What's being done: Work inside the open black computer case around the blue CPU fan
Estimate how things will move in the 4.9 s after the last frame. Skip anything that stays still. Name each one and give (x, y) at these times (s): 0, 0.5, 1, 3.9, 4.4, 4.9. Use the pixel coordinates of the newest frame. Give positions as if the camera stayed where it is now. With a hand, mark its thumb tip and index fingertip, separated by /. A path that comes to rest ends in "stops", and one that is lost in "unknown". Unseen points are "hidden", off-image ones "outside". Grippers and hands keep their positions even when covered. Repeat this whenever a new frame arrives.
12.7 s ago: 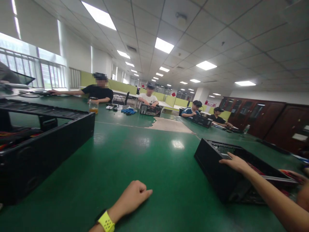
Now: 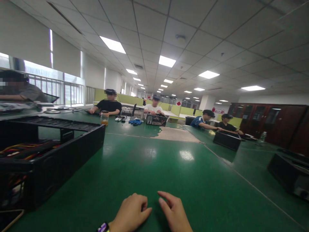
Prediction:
black computer case with red motherboard: (291, 174) (291, 174) (250, 190) (251, 187) (232, 158) (218, 135)
left hand: (150, 209)/(144, 214) (148, 212)/(144, 218) (154, 189)/(147, 197) unknown
right hand: (160, 199)/(157, 194) (220, 189)/(223, 179) (227, 178)/(226, 171) (248, 205)/(260, 189) unknown

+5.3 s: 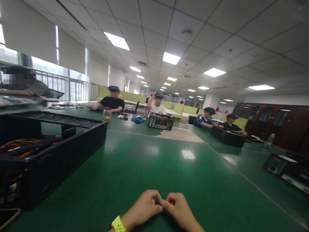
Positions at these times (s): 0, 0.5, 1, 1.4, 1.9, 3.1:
right hand: (159, 201)/(165, 209) (160, 207)/(165, 211) (161, 207)/(164, 211) (162, 203)/(166, 211) (162, 203)/(166, 211) (172, 195)/(172, 196)

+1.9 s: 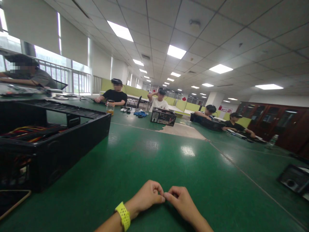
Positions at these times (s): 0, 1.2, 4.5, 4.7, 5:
black computer case with blue CPU fan: (295, 182) (295, 182) (194, 201) stops
right hand: (165, 194)/(169, 202) (176, 187)/(175, 188) (200, 190)/(195, 184) (200, 192)/(196, 185) (200, 189)/(195, 184)

